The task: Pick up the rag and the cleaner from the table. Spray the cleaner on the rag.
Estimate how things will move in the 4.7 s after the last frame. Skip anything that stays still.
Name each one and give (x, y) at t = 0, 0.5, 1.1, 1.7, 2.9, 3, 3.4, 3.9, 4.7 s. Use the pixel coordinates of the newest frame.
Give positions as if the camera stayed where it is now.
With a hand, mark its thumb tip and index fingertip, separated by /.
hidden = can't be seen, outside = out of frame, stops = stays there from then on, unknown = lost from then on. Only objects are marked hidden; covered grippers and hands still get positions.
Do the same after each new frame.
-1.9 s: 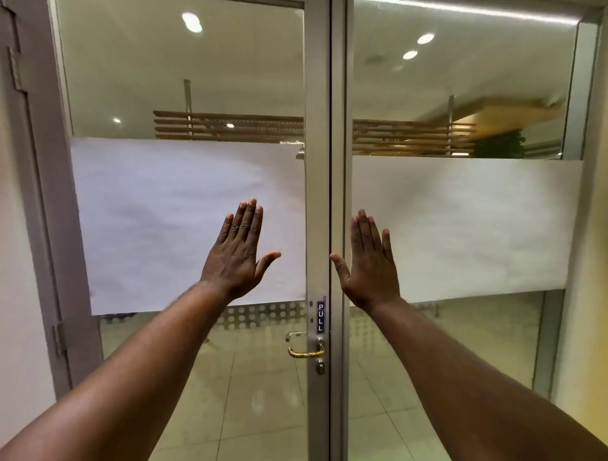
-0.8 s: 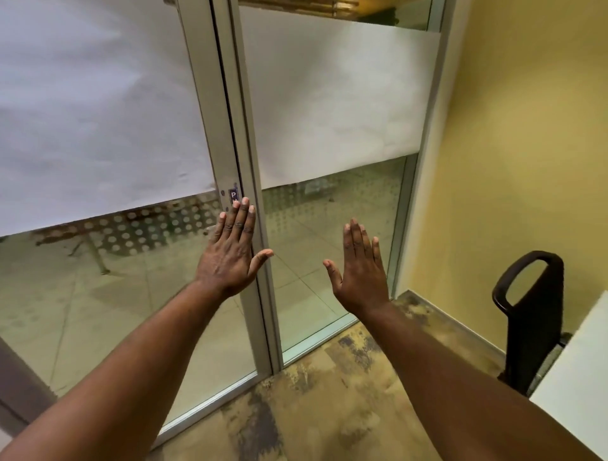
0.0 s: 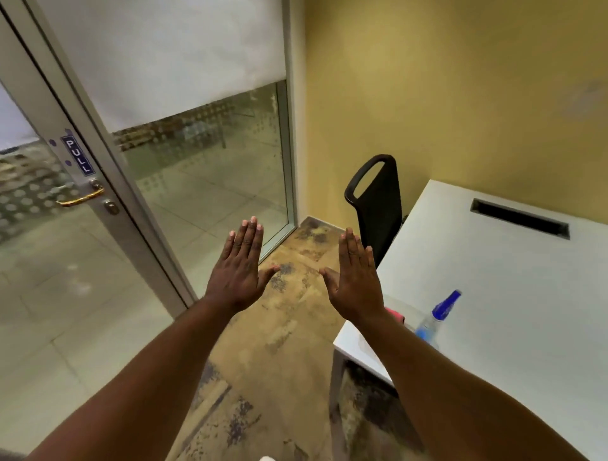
pink rag: (393, 317) (393, 317) (393, 317) (386, 317) (382, 266) (382, 264) (386, 274) (388, 227) (382, 49)
blue spray cleaner bottle: (432, 321) (432, 321) (432, 321) (432, 321) (432, 321) (432, 321) (432, 321) (428, 271) (404, 116)
left hand: (280, 265)/(260, 227) (351, 296)/(343, 263) (373, 313)/(372, 290) (380, 316)/(378, 298) (383, 252)/(382, 259) (382, 251)/(382, 258) (386, 262)/(385, 267) (384, 209)/(386, 215) (369, 19)/(378, 31)
right hand: (325, 272)/(346, 238) (372, 302)/(396, 279) (383, 315)/(404, 304) (390, 318)/(401, 318) (412, 269)/(440, 255) (419, 280)/(453, 266) (421, 310)/(460, 303) (434, 246)/(436, 254) (396, 39)/(391, 66)

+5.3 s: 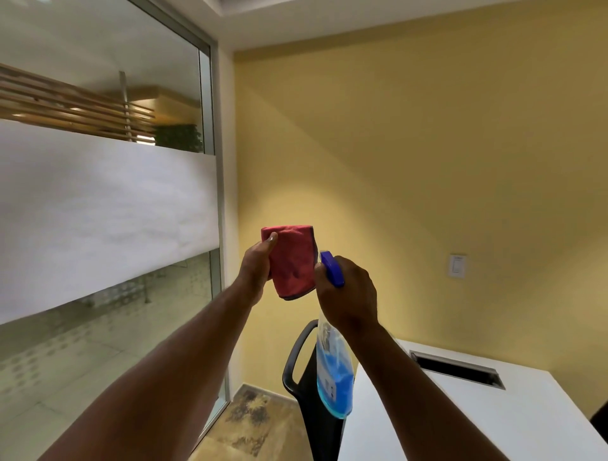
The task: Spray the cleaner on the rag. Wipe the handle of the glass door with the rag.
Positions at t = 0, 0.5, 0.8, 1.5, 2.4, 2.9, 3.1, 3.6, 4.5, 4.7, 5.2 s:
pink rag: (292, 260) (290, 259) (285, 261) (300, 295) (333, 425) outside outside (340, 440) (231, 378) (183, 372) (8, 368)
blue spray cleaner bottle: (333, 347) (323, 384) (322, 382) (328, 390) outside outside outside outside hidden hidden hidden
left hand: (274, 234)/(283, 239) (271, 231)/(280, 238) (267, 232)/(275, 239) (286, 271)/(294, 278) (318, 395)/(321, 403) (319, 431)/(322, 437) (319, 428)/(322, 433) (324, 405)/(327, 414) (221, 377)/(223, 375) (173, 396)/(174, 381) outside
right hand: (320, 264)/(324, 280) (296, 302)/(301, 316) (308, 303)/(312, 317) (317, 312)/(321, 325) outside outside outside outside/(396, 451) (226, 348)/(238, 344) (178, 340)/(187, 338) (23, 355)/(29, 344)

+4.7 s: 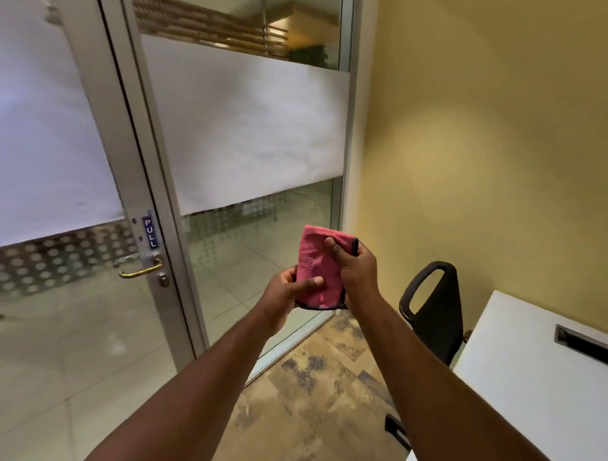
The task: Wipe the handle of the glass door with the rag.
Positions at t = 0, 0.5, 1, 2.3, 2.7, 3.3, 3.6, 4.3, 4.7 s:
pink rag: (324, 267) (211, 234) (173, 229) (154, 209) (154, 221) (146, 225) (147, 236) (147, 247) (149, 234)
left hand: (318, 283)/(315, 273) (201, 242)/(195, 231) (164, 233)/(156, 227) (129, 194)/(127, 173) (131, 194)/(128, 173) (131, 194)/(128, 173) (131, 194)/(128, 174) (131, 195)/(127, 174) (140, 199)/(138, 192)
right hand: (323, 240)/(329, 241) (219, 227)/(221, 221) (166, 229)/(169, 220) (157, 220)/(160, 204) (153, 235)/(152, 215) (146, 233)/(147, 219) (146, 248)/(138, 233) (147, 251)/(143, 245) (148, 225)/(146, 220)

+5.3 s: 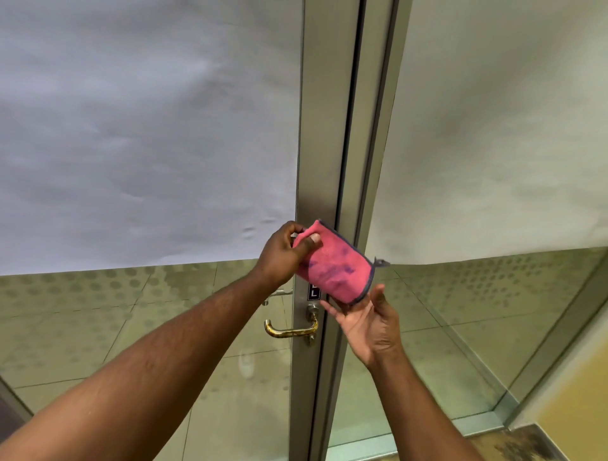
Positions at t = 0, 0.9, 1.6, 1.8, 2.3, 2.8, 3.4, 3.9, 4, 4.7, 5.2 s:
pink rag: (334, 264) (344, 278) (311, 319) (308, 323) (279, 329) (291, 337) (309, 329) (276, 334) (274, 335) (302, 338) (310, 315)
left hand: (320, 234)/(312, 237) (312, 221)/(318, 188) (313, 216)/(320, 186) (314, 216)/(320, 185) (313, 216)/(319, 186) (313, 216)/(318, 186) (313, 215)/(319, 186) (314, 217)/(318, 187) (314, 217)/(318, 187) (319, 240)/(323, 207) (302, 326)/(304, 317)
right hand: (368, 283)/(343, 268) (332, 287)/(347, 267) (308, 336)/(314, 304) (308, 343)/(316, 309) (259, 345)/(262, 314) (275, 365)/(270, 332) (316, 327)/(313, 320) (273, 337)/(266, 327) (267, 343)/(263, 328) (312, 345)/(311, 334) (317, 323)/(320, 303)

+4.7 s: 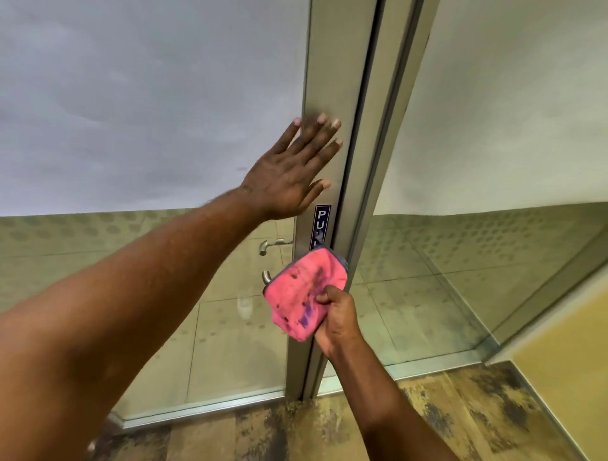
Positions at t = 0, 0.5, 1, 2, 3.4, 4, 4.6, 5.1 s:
pink rag: (305, 293) (315, 270) (308, 287) (345, 275) (285, 293) (294, 296) (312, 279) (255, 275)
left hand: (328, 185)/(335, 142) (306, 282)/(308, 272) (299, 262)/(303, 268) (310, 184)/(326, 150) (316, 173)/(331, 139) stops
right hand: (316, 301)/(314, 289) (322, 278)/(325, 256) (320, 279)/(310, 261) (338, 281)/(355, 269) (283, 294)/(282, 282) (295, 298)/(296, 285) (303, 303)/(314, 268) (249, 298)/(262, 270)

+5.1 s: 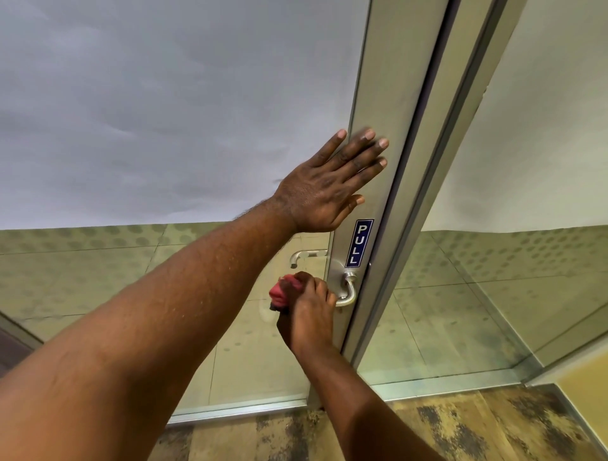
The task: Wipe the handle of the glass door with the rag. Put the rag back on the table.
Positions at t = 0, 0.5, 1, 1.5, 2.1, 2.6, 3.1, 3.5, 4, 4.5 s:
pink rag: (287, 293) (321, 321) (373, 326) (392, 366) (481, 456) outside hidden hidden hidden hidden
left hand: (362, 190)/(380, 149) (362, 193)/(380, 151) (382, 277)/(372, 261) (367, 363)/(376, 327) outside/(473, 448) outside unknown
right hand: (280, 318)/(295, 289) (322, 340)/(316, 309) (363, 324)/(376, 306) (408, 384)/(412, 347) outside/(509, 424) outside unknown

